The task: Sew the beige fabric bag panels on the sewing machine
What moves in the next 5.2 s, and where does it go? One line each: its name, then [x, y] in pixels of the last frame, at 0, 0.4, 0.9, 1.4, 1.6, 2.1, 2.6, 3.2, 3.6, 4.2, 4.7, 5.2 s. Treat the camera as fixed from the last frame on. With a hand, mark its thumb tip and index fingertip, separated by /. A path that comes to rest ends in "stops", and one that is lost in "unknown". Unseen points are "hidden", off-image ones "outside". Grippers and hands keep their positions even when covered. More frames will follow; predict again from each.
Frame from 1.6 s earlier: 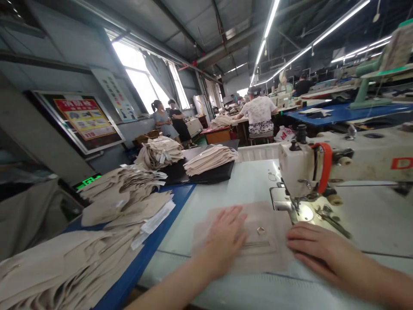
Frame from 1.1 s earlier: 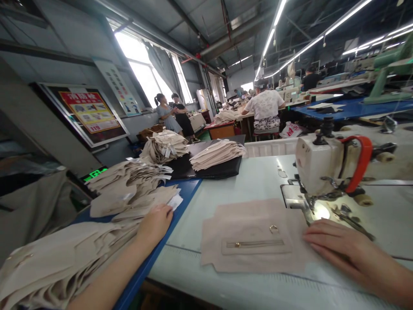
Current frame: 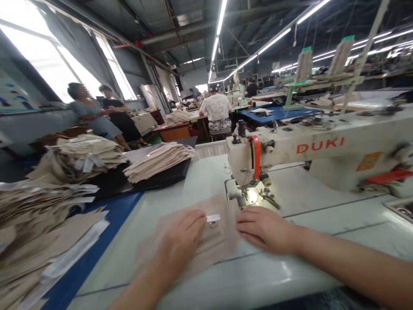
beige zippered fabric panel: [194, 237] [190, 235] [193, 230] [196, 222] [196, 221] [196, 221] [196, 220] [195, 224] [200, 215] [203, 212] [205, 209] [204, 208]
small white label: [213, 218] [236, 213] [240, 215] [241, 215] [241, 215] [241, 214] [241, 213] [238, 209] [244, 197] [247, 197] stops
left hand: [198, 223]/[205, 222] [222, 219]/[232, 222] [230, 219]/[235, 225] [232, 216]/[238, 220] [231, 215]/[239, 218] [233, 214]/[240, 217] [232, 213]/[239, 216] [233, 224]/[239, 215] [240, 212]/[244, 203] [242, 210]/[247, 202] [243, 209]/[248, 200] [242, 207]/[246, 199]
right hand: [242, 234]/[237, 235] [248, 240]/[246, 243] [246, 243]/[246, 244] [246, 245]/[247, 244] [246, 245]/[248, 245] [247, 243]/[249, 245] [247, 243]/[249, 244] [244, 219]/[242, 216] [247, 205]/[247, 206] [250, 204]/[251, 207] stops

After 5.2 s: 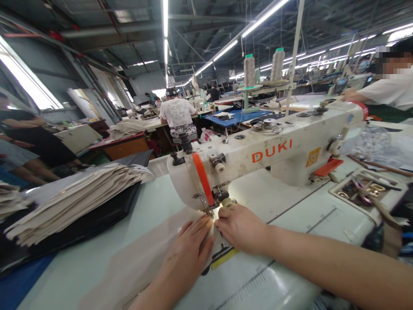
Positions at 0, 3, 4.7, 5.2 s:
right hand: [219, 231]/[221, 232] [216, 259]/[212, 264] stops

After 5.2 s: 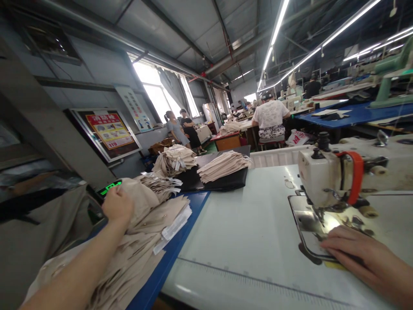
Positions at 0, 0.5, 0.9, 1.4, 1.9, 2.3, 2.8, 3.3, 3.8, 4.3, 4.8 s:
beige zippered fabric panel: [137, 200] [232, 232] [261, 250] [255, 241] [263, 245] [263, 245] [263, 245] [263, 245] [263, 245] [256, 238] [256, 231]
small white label: hidden hidden hidden hidden hidden hidden [184, 218] [182, 217] [241, 214] [311, 234] [316, 239]
left hand: [143, 182]/[144, 177] [256, 242]/[269, 236] [293, 255]/[291, 235] [290, 242]/[284, 223] [208, 217]/[210, 212] [184, 222]/[186, 226] [180, 223]/[182, 226] [178, 220]/[179, 223] [234, 215]/[236, 217] [297, 233]/[303, 239] [297, 235]/[311, 242]
right hand: [329, 251]/[321, 253] [328, 245]/[325, 255] [329, 241]/[320, 245] [327, 268]/[315, 268] [332, 264]/[317, 265] [331, 262]/[317, 259] [334, 265]/[318, 261] [332, 269]/[313, 261] [329, 272]/[314, 268] [330, 276]/[328, 276] [327, 277]/[329, 276]

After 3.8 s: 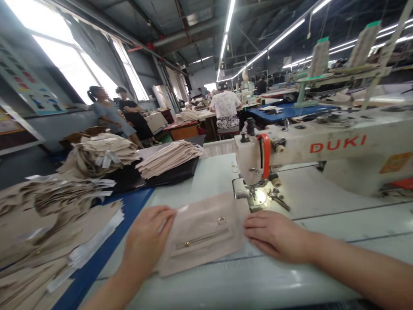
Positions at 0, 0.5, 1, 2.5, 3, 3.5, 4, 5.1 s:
beige zippered fabric panel: [201, 234] [197, 230] [199, 222] [206, 218] [205, 219] [205, 221] [215, 210] [215, 206]
small white label: [181, 210] [245, 212] [248, 216] [220, 207] [220, 208] [221, 211] [228, 200] [229, 197]
left hand: [170, 213]/[175, 215] [235, 214]/[240, 218] [235, 217]/[245, 219] [238, 215]/[248, 218] [239, 217]/[247, 220] [242, 229]/[249, 214] [249, 215]/[253, 203] [250, 211]/[255, 201]
right hand: [252, 241]/[244, 241] [254, 244]/[253, 244] [252, 245]/[254, 244] [252, 247]/[257, 246] [255, 227]/[258, 230] [254, 218]/[255, 218] [257, 206]/[259, 207] [259, 206]/[262, 209]

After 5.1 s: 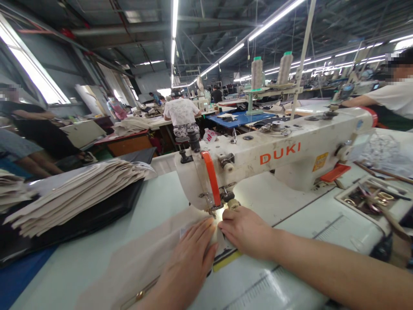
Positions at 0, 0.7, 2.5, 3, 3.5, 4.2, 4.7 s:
beige zippered fabric panel: [158, 262] [139, 277] [72, 183] [46, 198] hidden hidden hidden
small white label: [184, 233] [175, 240] hidden hidden hidden hidden hidden
left hand: [212, 244]/[217, 228] [203, 253]/[210, 232] [55, 211]/[51, 198] outside unknown
right hand: [222, 232]/[226, 235] [222, 233]/[224, 238] [221, 268]/[208, 281] [218, 271]/[208, 277] [217, 269]/[210, 275] [216, 266]/[212, 273] [213, 298]/[207, 300]

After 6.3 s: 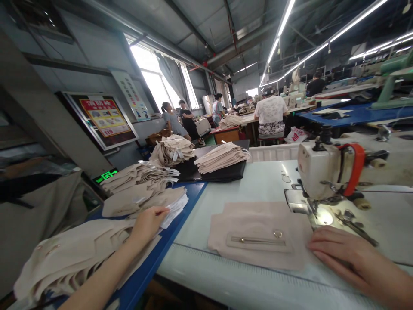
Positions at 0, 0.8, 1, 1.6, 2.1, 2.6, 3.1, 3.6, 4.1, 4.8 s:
beige zippered fabric panel: [258, 235] [258, 235] [258, 235] [258, 235] [259, 223] [255, 221] [258, 216] [258, 216] [258, 217] [259, 213]
small white label: [171, 209] [284, 227] [308, 224] [316, 221] [310, 227] [309, 230] [309, 227] [310, 229] [312, 229] [278, 206]
left hand: [167, 211]/[169, 214] [266, 227]/[270, 223] [289, 228]/[298, 226] [314, 229]/[317, 227] [301, 222]/[307, 232] [299, 225]/[304, 234] [299, 220]/[311, 230] [298, 223]/[309, 232] [300, 223]/[309, 233] [305, 230]/[311, 219]
right hand: [318, 254]/[308, 255] [311, 231]/[297, 223] [310, 225]/[299, 220] [309, 215]/[307, 216] [323, 248]/[318, 253] [320, 269]/[323, 269] [319, 268]/[325, 270] [318, 264]/[327, 270] [319, 243]/[323, 249] [317, 224]/[317, 226]

